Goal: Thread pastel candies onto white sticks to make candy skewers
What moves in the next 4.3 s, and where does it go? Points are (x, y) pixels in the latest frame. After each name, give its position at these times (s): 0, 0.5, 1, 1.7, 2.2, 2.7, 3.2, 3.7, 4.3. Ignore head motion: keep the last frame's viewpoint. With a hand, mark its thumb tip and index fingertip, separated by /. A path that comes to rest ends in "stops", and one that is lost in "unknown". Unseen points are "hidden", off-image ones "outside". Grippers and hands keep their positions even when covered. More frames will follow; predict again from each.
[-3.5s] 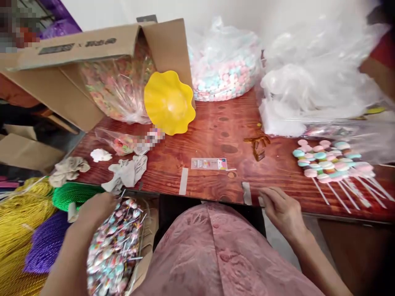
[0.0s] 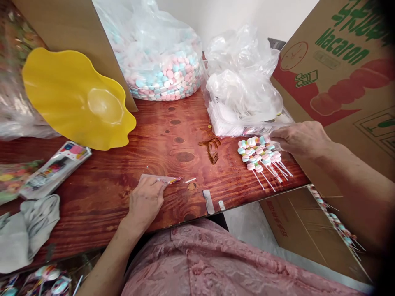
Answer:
pastel candy skewer: (267, 138) (247, 160) (246, 158) (233, 180) (220, 201) (216, 203) (233, 180) (214, 187) (207, 189)
clear printed candy wrapper: (160, 179) (160, 181) (160, 185) (160, 185) (160, 185) (160, 185) (161, 186) (162, 181) (167, 186)
pink candy piece: hidden (218, 164) (218, 164) (220, 169) (210, 188) (218, 177) (225, 168) (203, 178) (196, 182)
left hand: (164, 184)/(164, 188) (164, 185)/(165, 188) (210, 176)/(210, 173) (225, 173)/(225, 165) (214, 194)/(217, 185) (213, 194)/(219, 188) (178, 192)/(178, 178) (167, 184)/(168, 180) (169, 187)/(170, 191)
right hand: (274, 139)/(274, 139) (271, 162)/(267, 163) (266, 167)/(263, 165) (244, 193)/(239, 189) (230, 221)/(229, 212) (220, 218)/(221, 209) (236, 198)/(237, 192) (226, 202)/(223, 198) (221, 202)/(217, 199)

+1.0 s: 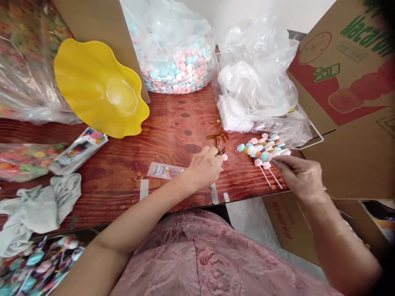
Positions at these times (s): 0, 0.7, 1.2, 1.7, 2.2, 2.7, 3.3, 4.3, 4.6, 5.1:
pastel candy skewer: (254, 153) (239, 172) (225, 192) (221, 194) (239, 173) (220, 180) (213, 180) (201, 186) stops
clear printed candy wrapper: (165, 171) (165, 171) (165, 171) (165, 171) (170, 174) (170, 170) (175, 175) (175, 184) (181, 185) (184, 189)
pink candy piece: (225, 157) (227, 160) (216, 179) (225, 169) (232, 162) (209, 170) (202, 173) (186, 183) hidden hidden
left hand: (217, 167)/(217, 165) (232, 164)/(232, 157) (220, 183)/(223, 176) (220, 183)/(225, 179) (185, 180)/(186, 167) (175, 173)/(176, 169) (176, 176)/(177, 180) (180, 182)/(179, 185) (185, 190)/(188, 190) (197, 205)/(197, 193)
right hand: (274, 162)/(271, 161) (249, 186)/(245, 182) (234, 212)/(234, 204) (224, 208)/(226, 201) (242, 191)/(243, 186) (230, 194)/(228, 190) (226, 193)/(223, 190) (222, 189)/(215, 189) (224, 193)/(214, 190) (226, 187)/(219, 185)

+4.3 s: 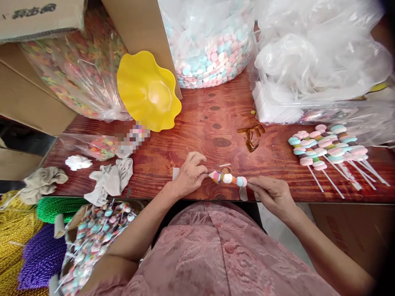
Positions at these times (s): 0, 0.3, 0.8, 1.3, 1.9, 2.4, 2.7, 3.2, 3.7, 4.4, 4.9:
pastel candy skewer: (228, 178) (227, 178) (228, 179) (229, 178) (219, 177) (216, 173) (218, 172) (214, 179) (216, 185) (212, 166) (220, 176)
clear printed candy wrapper: (202, 173) (208, 175) (211, 179) (212, 177) (199, 171) (211, 172) (215, 172) (210, 180) (214, 186) (211, 167) (219, 177)
left hand: (208, 172)/(206, 175) (212, 180)/(214, 180) (224, 196)/(224, 184) (232, 199)/(229, 184) (219, 174)/(220, 171) (223, 196)/(226, 169) (224, 186)/(221, 178) (233, 202)/(225, 186) (250, 191)/(237, 184) (222, 151)/(223, 156) (229, 161)/(223, 169)
right hand: (252, 184)/(244, 183) (255, 188)/(242, 184) (257, 183)/(248, 179) (259, 183)/(250, 181) (241, 181)/(238, 186) (242, 174)/(236, 177) (237, 168)/(237, 172) (231, 175)/(229, 177) (236, 166)/(237, 174) (224, 157)/(223, 154) (226, 159)/(222, 162)

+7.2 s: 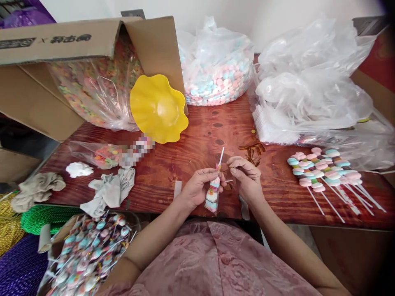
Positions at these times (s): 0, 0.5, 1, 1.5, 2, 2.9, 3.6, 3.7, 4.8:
pastel candy skewer: (214, 191) (219, 196) (215, 195) (213, 195) (221, 188) (216, 200) (226, 196) (226, 189) hidden
clear printed candy wrapper: (214, 192) (218, 198) (214, 197) (213, 197) (220, 189) (214, 198) (225, 199) (225, 192) hidden
gold twist tie: (225, 164) (222, 171) (218, 178) (217, 178) (227, 177) (226, 213) hidden hidden hidden
left hand: (222, 175)/(222, 178) (230, 193)/(227, 195) (226, 183)/(221, 189) (223, 183)/(218, 192) (230, 184)/(227, 191) (215, 213)/(210, 207) (236, 181)/(233, 163) (238, 187)/(237, 171) unknown
right hand: (231, 171)/(231, 172) (227, 187)/(223, 191) (229, 186)/(218, 183) (225, 186)/(220, 176) (228, 189)/(228, 189) (230, 215)/(231, 218) (239, 181)/(235, 185) (242, 182)/(236, 186) (210, 201)/(209, 207)

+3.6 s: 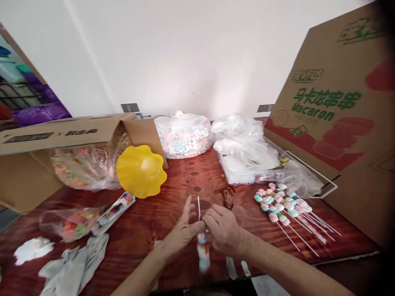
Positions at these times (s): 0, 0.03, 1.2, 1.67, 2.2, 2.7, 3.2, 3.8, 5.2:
pastel candy skewer: (202, 245) (201, 236) hidden hidden hidden hidden hidden hidden hidden
clear printed candy wrapper: (202, 248) (201, 240) hidden hidden hidden hidden hidden hidden hidden
yellow scalloped bowl: (141, 171) (141, 171) (141, 171) (143, 170) (119, 153) (89, 176) (64, 195) stops
large plastic bag of pastel candies: (184, 136) (184, 136) (184, 136) (184, 136) (184, 136) (184, 136) (184, 136) (184, 136) (182, 149)
brown cardboard box flap: (146, 134) (146, 134) (146, 134) (146, 134) (146, 134) (146, 134) (146, 134) (134, 140) (127, 145)
left hand: (208, 226)/(207, 208) (210, 232)/(211, 216) unknown
right hand: (211, 226)/(209, 231) (213, 226)/(209, 231) (193, 258)/(194, 268) (193, 269)/(192, 276) unknown

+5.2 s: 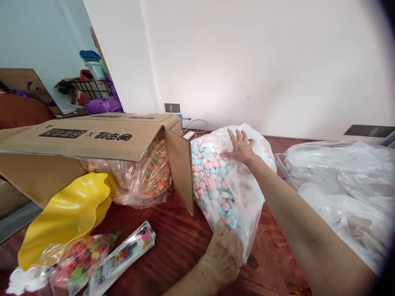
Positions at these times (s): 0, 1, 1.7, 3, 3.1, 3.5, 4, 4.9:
large plastic bag of pastel candies: (230, 179) (244, 216) (263, 251) (266, 249) (265, 247) (256, 234) (258, 238) (250, 249)
left hand: (236, 251)/(235, 246) outside outside (216, 252)/(232, 266) (221, 265)/(236, 278) outside outside outside
right hand: (221, 150)/(228, 133) (269, 239)/(266, 243) (280, 252)/(280, 254) (212, 225)/(210, 217) (210, 223)/(208, 220) (214, 213)/(212, 211) (222, 232)/(220, 223) (235, 268)/(231, 257)

